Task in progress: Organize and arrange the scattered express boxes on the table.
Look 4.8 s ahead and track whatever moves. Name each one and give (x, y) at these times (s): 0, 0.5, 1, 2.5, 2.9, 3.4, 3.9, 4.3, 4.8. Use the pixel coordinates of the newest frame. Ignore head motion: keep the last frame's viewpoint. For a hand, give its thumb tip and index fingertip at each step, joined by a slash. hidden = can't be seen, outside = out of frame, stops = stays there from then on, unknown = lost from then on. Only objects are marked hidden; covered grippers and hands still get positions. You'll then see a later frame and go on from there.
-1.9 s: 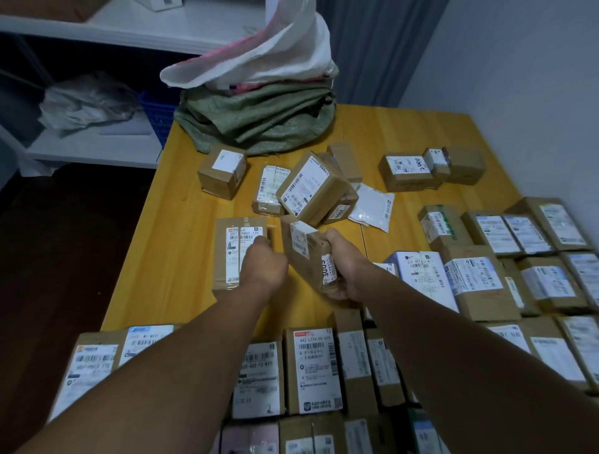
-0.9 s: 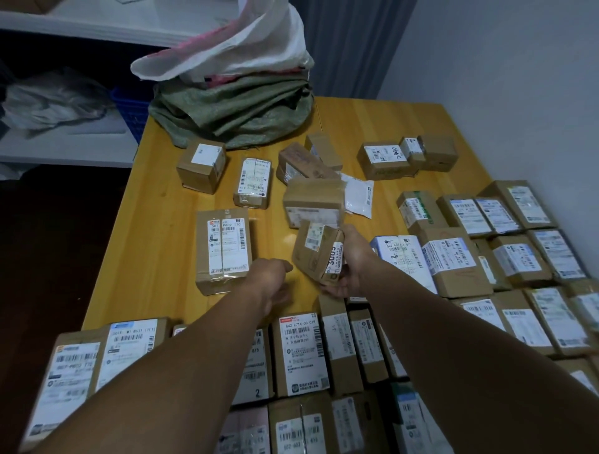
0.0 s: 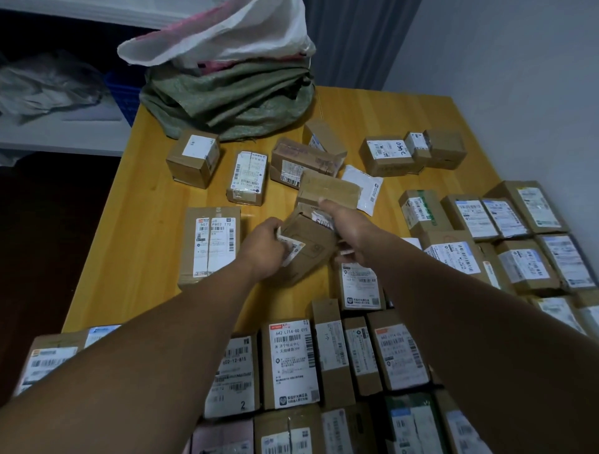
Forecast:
flat brown box with small label: (303, 247) (299, 264) (301, 264) (277, 273) (277, 275) (275, 280) stops
left hand: (289, 241)/(289, 228) (282, 261)/(279, 249) (290, 278)/(272, 264) (278, 285)/(276, 276) (285, 279)/(283, 261) (295, 243)/(284, 227) (274, 216)/(260, 202) (266, 196)/(247, 180) (267, 192)/(249, 177)
right hand: (317, 198)/(317, 223) (327, 243)/(328, 246) (321, 254)/(318, 253) (311, 269)/(306, 266) (326, 268)/(321, 266) (335, 245)/(331, 245) (306, 225)/(301, 225) (293, 223)/(288, 221) (295, 224)/(289, 222)

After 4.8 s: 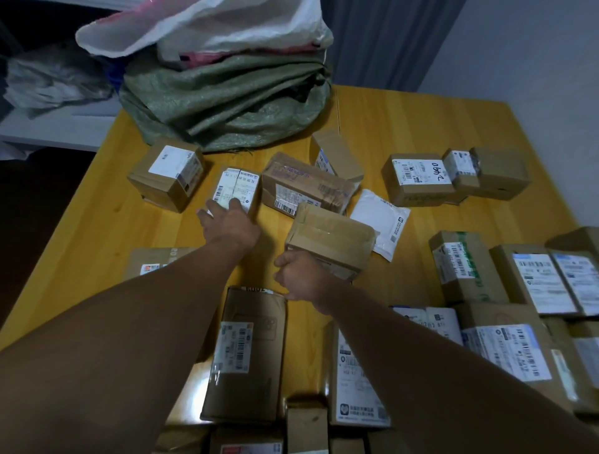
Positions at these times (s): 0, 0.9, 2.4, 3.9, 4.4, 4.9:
taped brown box with split label: (159, 264) (159, 264) (159, 264) (164, 299) (165, 319) (158, 344)
small box covered by white label: (235, 193) (238, 197) (301, 322) (294, 352) (296, 343) (296, 343)
left hand: (251, 226)/(232, 204) (242, 236)/(196, 181) (261, 377)/(270, 324) (190, 309)/(165, 274) (176, 362)/(141, 306) (149, 404)/(137, 338)
right hand: (282, 275)/(278, 267) (294, 275)/(291, 274) (263, 328)/(334, 285) (253, 336)/(264, 317) (195, 361)/(196, 347) (175, 400)/(171, 393)

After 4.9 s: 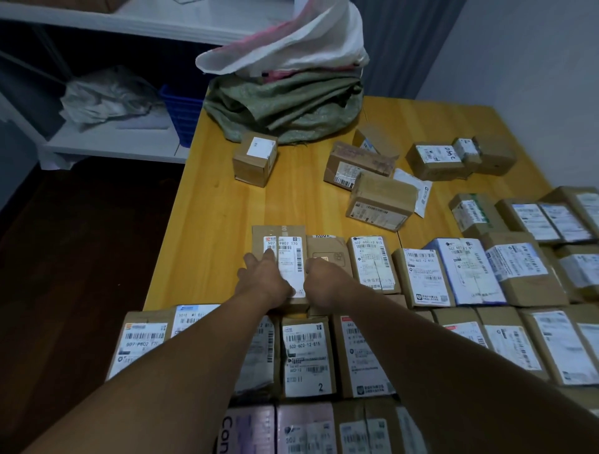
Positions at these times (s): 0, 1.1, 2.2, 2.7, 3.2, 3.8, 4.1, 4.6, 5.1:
tan taped box with large label: (382, 201) (382, 201) (362, 178) (233, 197) (218, 261) (225, 271) (226, 271) (223, 264) (223, 264)
left hand: (291, 291)/(271, 255) (343, 221)/(335, 201) (326, 210)/(313, 188) (209, 189)/(212, 202) (194, 263)/(190, 265) (210, 271)/(196, 262) (206, 269)/(194, 256) (250, 228)/(234, 214) (329, 195)/(316, 171)
right hand: (312, 283)/(306, 282) (386, 221)/(395, 202) (364, 199)/(392, 162) (229, 210)/(244, 215) (230, 261)/(237, 264) (265, 250)/(262, 258) (267, 256)/(263, 262) (296, 231)/(297, 238) (360, 190)/(369, 171)

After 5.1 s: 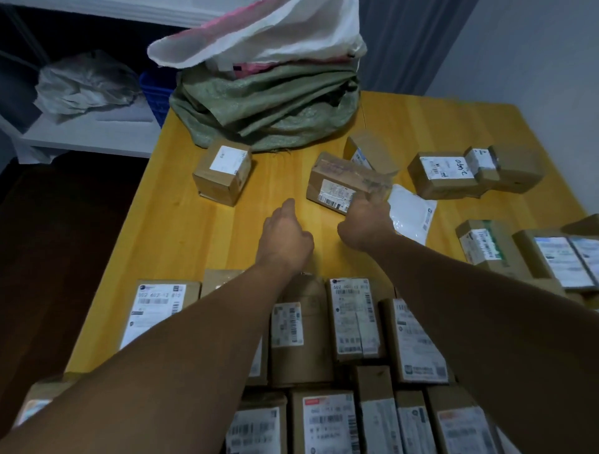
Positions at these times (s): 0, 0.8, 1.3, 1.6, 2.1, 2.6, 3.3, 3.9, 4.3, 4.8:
reddish-brown taped box: (346, 185) (341, 193) (333, 212) (330, 225) (250, 257) outside outside (97, 313) (109, 314) (109, 313)
left hand: (301, 230)/(288, 198) (307, 226)/(294, 207) (301, 222)/(288, 198) (305, 236)/(292, 181) (197, 293)/(182, 196) outside outside (82, 328)/(92, 336) (78, 315)/(65, 306) (135, 230)/(136, 225)
right hand: (343, 223)/(356, 197) (354, 210)/(365, 181) (351, 224)/(358, 192) (350, 231)/(347, 197) (269, 260)/(256, 185) (29, 297)/(158, 235) (4, 345)/outside (76, 346)/(71, 346) (120, 311)/(122, 312) (191, 206)/(201, 193)

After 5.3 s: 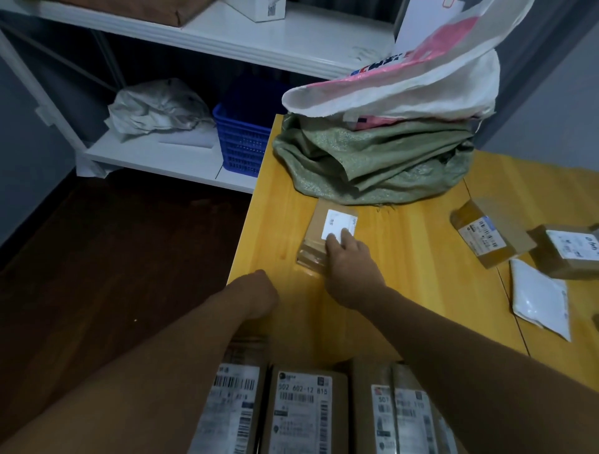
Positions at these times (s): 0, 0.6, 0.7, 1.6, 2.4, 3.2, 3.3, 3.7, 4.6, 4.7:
small cube-like box with white label: (328, 236) (295, 249) (285, 251) (254, 282) (269, 268) (245, 281) stops
small box with blue-marked label: (490, 231) (490, 231) (490, 231) (490, 231) (490, 231) (490, 231) (490, 231) (491, 230) (373, 278) (357, 280)
left hand: (268, 288)/(261, 283) (306, 268)/(276, 251) (287, 264)/(266, 259) (238, 300)/(237, 292) (275, 287)/(263, 270) (454, 309)/(440, 299) (453, 309)/(439, 301) (451, 307)/(429, 301) (341, 297)/(339, 265) (325, 296)/(321, 263)
right hand: (329, 275)/(329, 236) (319, 271)/(322, 250) (317, 273)/(317, 254) (271, 318)/(265, 321) (350, 324)/(348, 316) (523, 305)/(529, 286) (521, 283)/(533, 260) (503, 255)/(513, 234) (397, 299)/(400, 295) (381, 300)/(384, 297)

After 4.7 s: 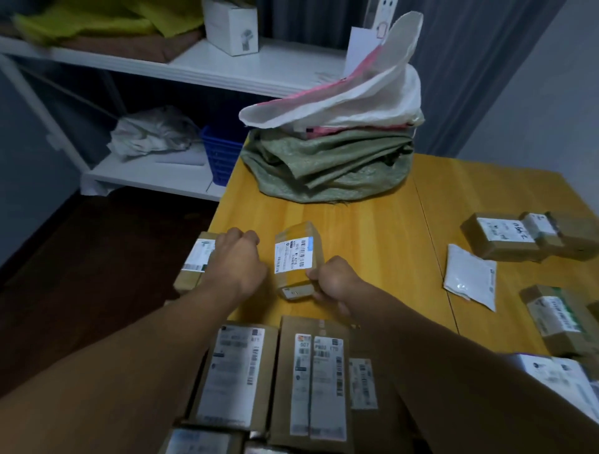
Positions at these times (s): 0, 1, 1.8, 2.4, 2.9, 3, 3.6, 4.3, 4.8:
small box with blue-marked label: (298, 259) (252, 287) stops
white plastic mailer: (471, 276) (471, 276) (471, 276) (471, 276) (460, 272) (449, 275) (438, 280) (481, 288) (497, 288)
left hand: (252, 260)/(254, 238) (204, 291)/(215, 274) (270, 265)/(282, 238) (415, 287)/(406, 273) (430, 305)/(423, 294) (434, 303)/(428, 295) (442, 293)/(436, 285) (470, 293)/(460, 281) (477, 298)/(491, 296)
right hand: (309, 270)/(316, 270) (261, 296)/(256, 278) (347, 281)/(340, 267) (467, 291)/(463, 289) (466, 311)/(455, 295) (463, 314)/(450, 300) (460, 305)/(452, 298) (513, 301)/(503, 288) (570, 299)/(580, 294)

